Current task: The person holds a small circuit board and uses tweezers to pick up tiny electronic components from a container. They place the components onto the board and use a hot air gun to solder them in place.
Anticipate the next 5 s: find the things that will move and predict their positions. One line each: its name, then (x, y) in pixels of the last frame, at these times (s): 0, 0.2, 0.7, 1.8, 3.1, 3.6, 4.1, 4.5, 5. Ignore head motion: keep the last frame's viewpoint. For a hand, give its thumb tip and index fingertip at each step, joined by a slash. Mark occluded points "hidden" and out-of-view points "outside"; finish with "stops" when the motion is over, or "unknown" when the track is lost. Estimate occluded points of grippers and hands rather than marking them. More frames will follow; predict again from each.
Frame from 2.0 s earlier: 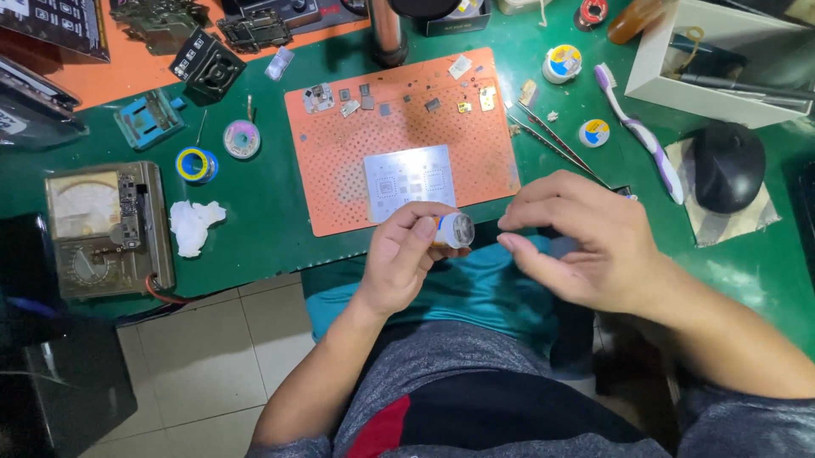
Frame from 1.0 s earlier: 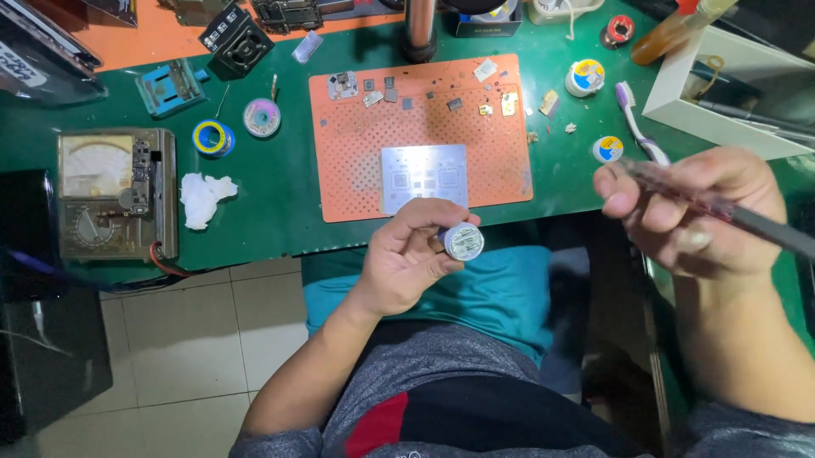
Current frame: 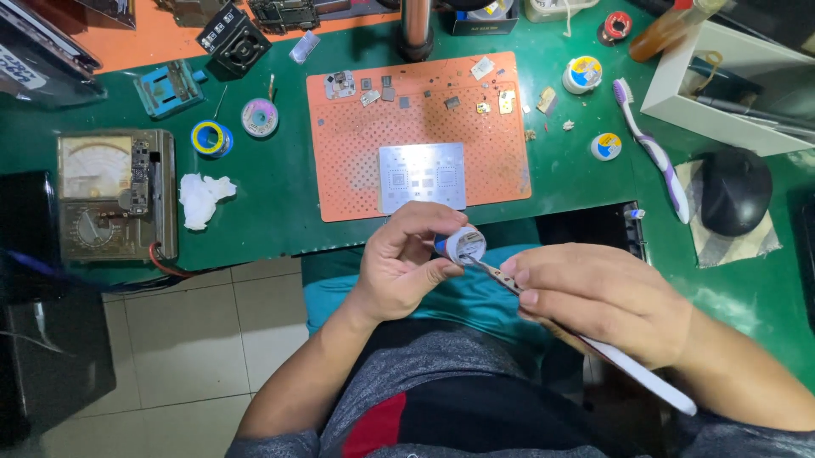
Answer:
small blue-labelled solder paste jar: (461, 246) (461, 247) (459, 248) (465, 263) (464, 271) (458, 267) (553, 184) (595, 141) (600, 137)
metal tweezers: (586, 337) (586, 344) (611, 305) (580, 337) (585, 321) (609, 323) outside outside (581, 228)
left hand: (459, 267)/(455, 228) (459, 269)/(454, 227) (461, 269)/(450, 241) (461, 286)/(454, 247) (463, 291)/(451, 267) (458, 285)/(439, 259) (548, 202)/(564, 169) (571, 161)/(596, 114) (406, 196)/(409, 185)
right hand: (538, 318)/(525, 299) (544, 321)/(536, 300) (539, 296)/(543, 276) (532, 317)/(523, 297) (528, 315)/(518, 294) (538, 316)/(543, 300) outside outside/(808, 287) (544, 210)/(552, 206)

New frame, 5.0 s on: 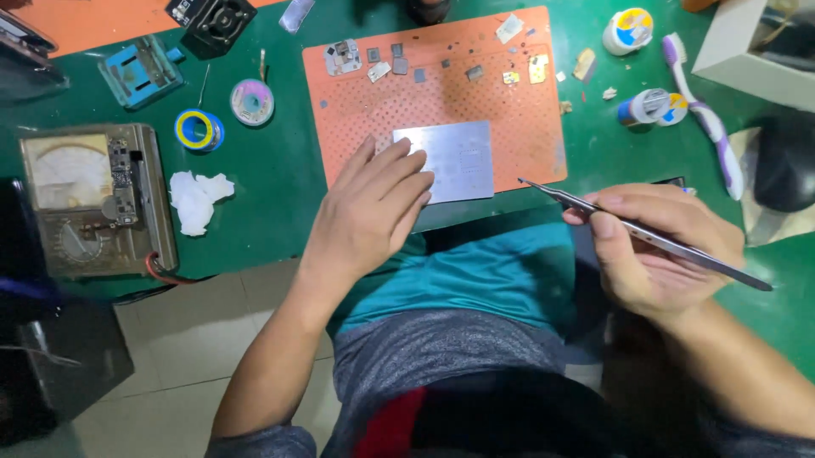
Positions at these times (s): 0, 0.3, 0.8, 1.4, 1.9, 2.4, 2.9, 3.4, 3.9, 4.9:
metal tweezers: (643, 233) (519, 226) (481, 219) (481, 222) (482, 220) (506, 219) (516, 212) (515, 212) stops
left hand: (426, 192)/(429, 179) (432, 186)/(433, 174) (440, 194)/(430, 167) (447, 196)/(440, 158) (450, 201)/(434, 158) (485, 227)/(453, 156) (481, 231)/(457, 159) (453, 222)/(440, 166) (477, 241)/(453, 152) (457, 230)/(434, 174)
right hand: (596, 211)/(605, 204) (504, 218)/(504, 205) (469, 211)/(471, 204) (468, 212)/(469, 205) (467, 212)/(472, 203) (497, 215)/(500, 206) (509, 209)/(513, 193) (508, 208)/(511, 194) (506, 209)/(509, 193) (502, 212)/(508, 199)

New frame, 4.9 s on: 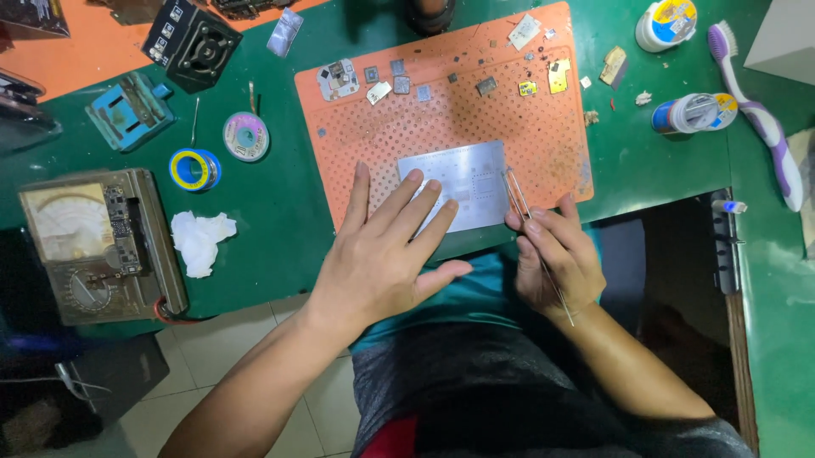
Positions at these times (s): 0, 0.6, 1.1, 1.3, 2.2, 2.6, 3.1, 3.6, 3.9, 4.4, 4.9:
squat white flux jar with peeling label: (666, 24) (666, 24) (666, 24) (666, 24) (671, 44) (693, 173) (686, 205) (679, 199) (678, 199) (676, 197) (676, 192)
metal tweezers: (539, 247) (539, 246) (560, 262) (625, 250) (802, 133) outside (804, 173) outside outside outside outside
left hand: (477, 267)/(449, 208) (482, 271)/(453, 203) (506, 276)/(467, 197) (490, 280)/(460, 205) (631, 64)/(696, 0) (665, 191)/(715, 146) (667, 224)/(688, 197) (662, 216)/(672, 186) (654, 220)/(678, 185) (655, 214)/(675, 184) (661, 215)/(673, 180)
right hand: (527, 239)/(533, 226) (527, 244)/(532, 223) (545, 252)/(553, 234) (614, 245)/(621, 220) (725, 140)/(814, 83) (724, 191)/outside (705, 207)/(799, 142) outside outside (812, 218)/(800, 207) (783, 195)/(769, 199)

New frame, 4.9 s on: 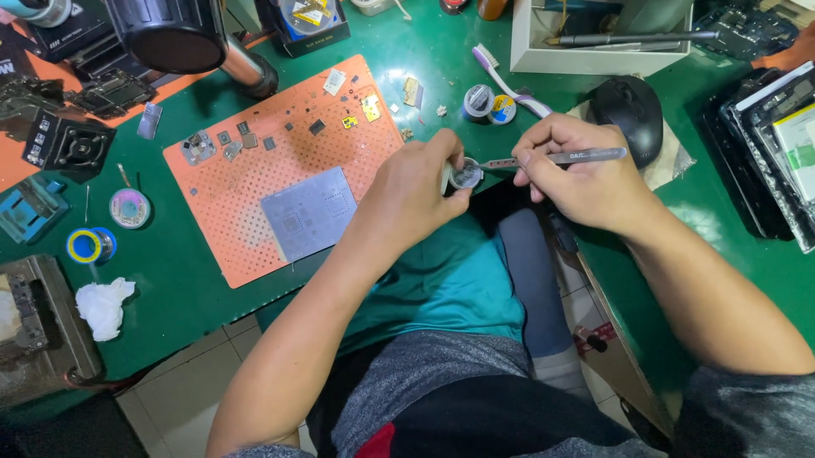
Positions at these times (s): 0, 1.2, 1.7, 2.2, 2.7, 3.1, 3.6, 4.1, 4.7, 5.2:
small blue-labelled solder paste jar: (476, 102) (476, 102) (476, 102) (476, 102) (476, 102) (476, 102) (483, 108) (456, 189) (451, 213) (485, 229)
white jar lid with yellow and blue label: (502, 108) (502, 108) (502, 108) (502, 108) (502, 108) (502, 108) (502, 108) (495, 108) (477, 214) (504, 219)
metal tweezers: (551, 159) (547, 172) (557, 167) (591, 157) (618, 132) (622, 105) (689, 86) (506, 123) (561, 255) (578, 203)
left hand: (464, 195)/(457, 165) (459, 194)/(451, 172) (459, 195)/(450, 171) (459, 189)/(446, 160) (469, 182)/(461, 179) (460, 178)/(464, 197) (496, 126)/(475, 103) (470, 215)/(460, 154) (450, 240)/(449, 201) (492, 267)/(438, 263)
right hand: (525, 159)/(516, 163) (534, 183)/(514, 180) (551, 168)/(532, 183) (584, 169)/(570, 172) (595, 155)/(592, 140) (597, 117)/(604, 86) (653, 84)/(649, 82) (516, 133)/(497, 99) (502, 239)/(477, 213) (532, 207)/(497, 209)

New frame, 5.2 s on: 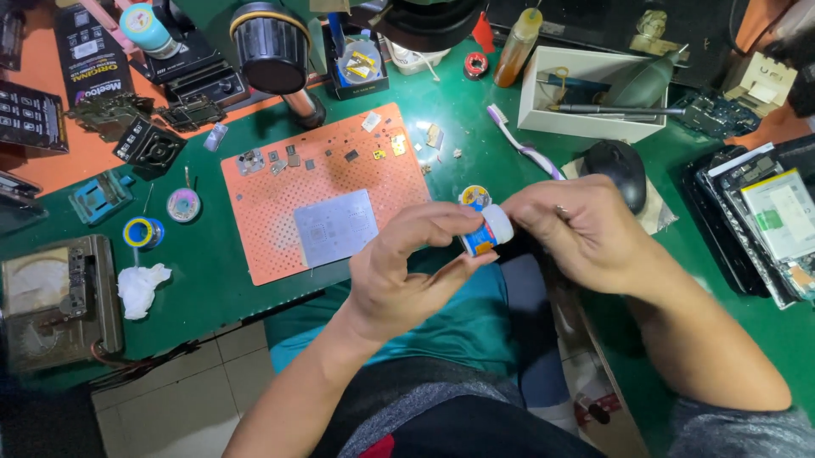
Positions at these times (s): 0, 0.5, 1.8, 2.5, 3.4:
small blue-labelled solder paste jar: (484, 234) (473, 188) (494, 126) stops
white jar lid with yellow and blue label: (499, 224) (478, 184) (498, 121) stops
metal tweezers: (558, 212) (650, 145) (563, 138) (451, 204) (452, 208)
left hand: (486, 257)/(443, 240) (482, 200)/(498, 161) (471, 191)/(444, 173) (253, 246)/(240, 247) (248, 249)/(246, 245)
right hand: (520, 211)/(495, 218) (623, 143)/(580, 150) (585, 168)/(577, 129) (478, 210)/(454, 206) (460, 211)/(466, 208)

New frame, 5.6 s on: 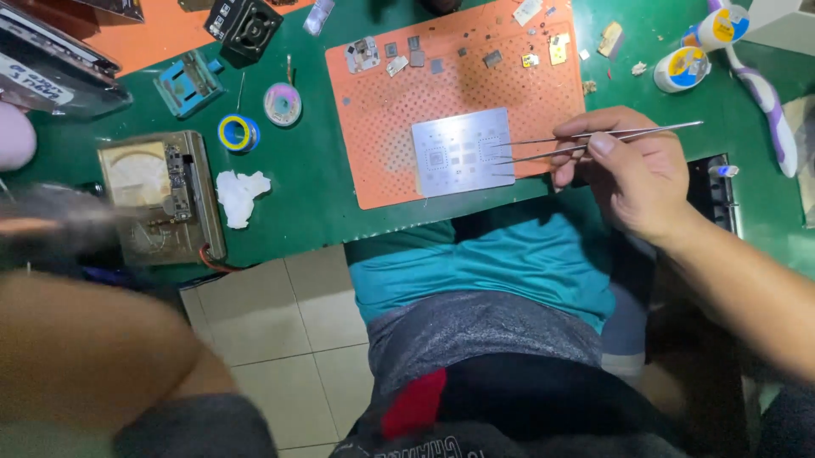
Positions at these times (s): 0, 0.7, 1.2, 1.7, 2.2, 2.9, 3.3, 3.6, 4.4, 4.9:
metal tweezers: (596, 141) (555, 140) stops
teal hot air gun with black hose: hidden (257, 31) (296, 82) (336, 104) (312, 94) (337, 103) (354, 108) (355, 107) (345, 107) (357, 105)
right hand: (591, 138)/(563, 132) (553, 139)/(527, 135) (540, 133)/(520, 137) stops

